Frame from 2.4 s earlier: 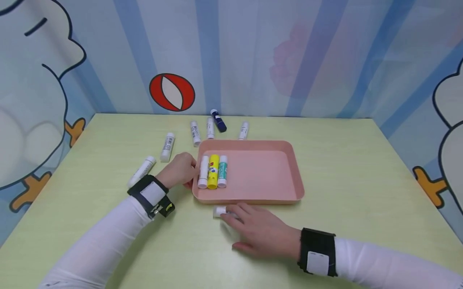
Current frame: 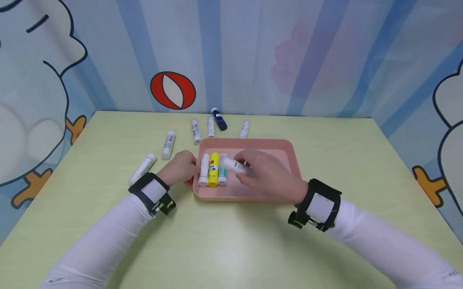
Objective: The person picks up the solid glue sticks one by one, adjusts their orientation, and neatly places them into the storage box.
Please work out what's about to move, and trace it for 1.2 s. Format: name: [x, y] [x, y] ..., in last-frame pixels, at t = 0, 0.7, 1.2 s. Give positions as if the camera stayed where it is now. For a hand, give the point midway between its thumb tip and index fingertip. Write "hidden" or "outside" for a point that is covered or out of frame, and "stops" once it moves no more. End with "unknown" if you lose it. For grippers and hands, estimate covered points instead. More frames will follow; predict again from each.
white glue stick: [236, 166] [243, 154] [236, 165]
right hand: [235, 167] [239, 150] [233, 157]

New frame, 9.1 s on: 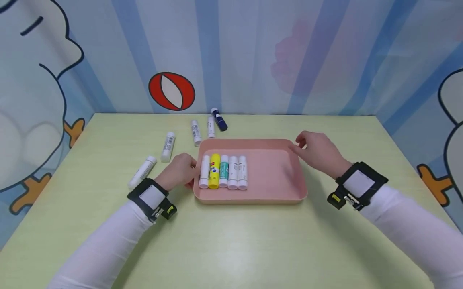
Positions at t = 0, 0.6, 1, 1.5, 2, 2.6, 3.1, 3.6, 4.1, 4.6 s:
white glue stick: [143, 173] [143, 173] [143, 173] [143, 173] [143, 173] [142, 172] [143, 171] [151, 169] [193, 166] [223, 174]
left hand: [203, 170] [203, 170] [203, 170] [188, 165] [151, 168] [149, 171] [150, 173] [158, 170] [194, 170] [220, 175]
right hand: [287, 147] [288, 168] [290, 167] [290, 167] [290, 167] [290, 167] [290, 166] [291, 163] [275, 146] [242, 165]

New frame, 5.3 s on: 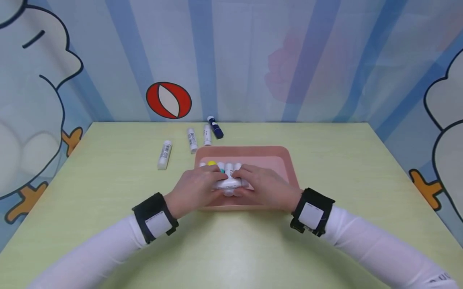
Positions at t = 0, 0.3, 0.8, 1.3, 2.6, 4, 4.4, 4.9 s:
white glue stick: [229, 184] [231, 184] [248, 176] [269, 161] [282, 173] [286, 178] stops
left hand: [226, 185] [228, 184] [212, 164] [200, 167] [200, 171] stops
right hand: [234, 183] [235, 183] [252, 178] [271, 166] [278, 173] [286, 165] [287, 170] [286, 172]

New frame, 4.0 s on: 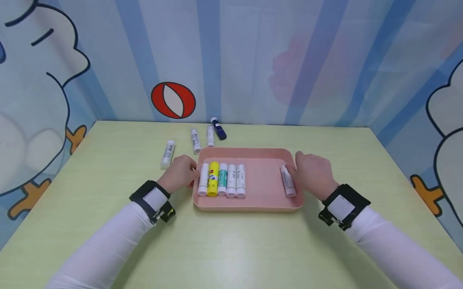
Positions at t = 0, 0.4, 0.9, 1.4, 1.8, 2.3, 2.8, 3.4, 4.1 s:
white glue stick: [168, 154] [168, 154] [168, 154] [168, 154] [168, 154] [168, 154] [166, 153] [168, 151] [208, 148]
left hand: [202, 171] [202, 171] [203, 172] [181, 147] [172, 140] [173, 150] [170, 156] [173, 154] [207, 153]
right hand: [288, 167] [289, 172] [288, 174] [289, 173] [289, 174] [289, 173] [289, 173] [289, 174] [273, 146]

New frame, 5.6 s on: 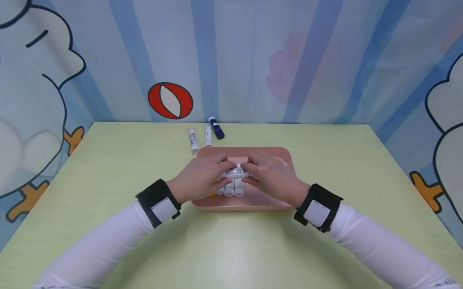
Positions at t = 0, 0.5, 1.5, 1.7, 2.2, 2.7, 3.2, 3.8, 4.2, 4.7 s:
white glue stick: [235, 173] [250, 162] [274, 165] [276, 170] [277, 176] [276, 177] [276, 177] [278, 180] stops
left hand: [232, 175] [214, 162] [202, 170] stops
right hand: [242, 175] [257, 169] [274, 171] [274, 174] [274, 179] [273, 180] [272, 179] [290, 163] [285, 170] [286, 172]

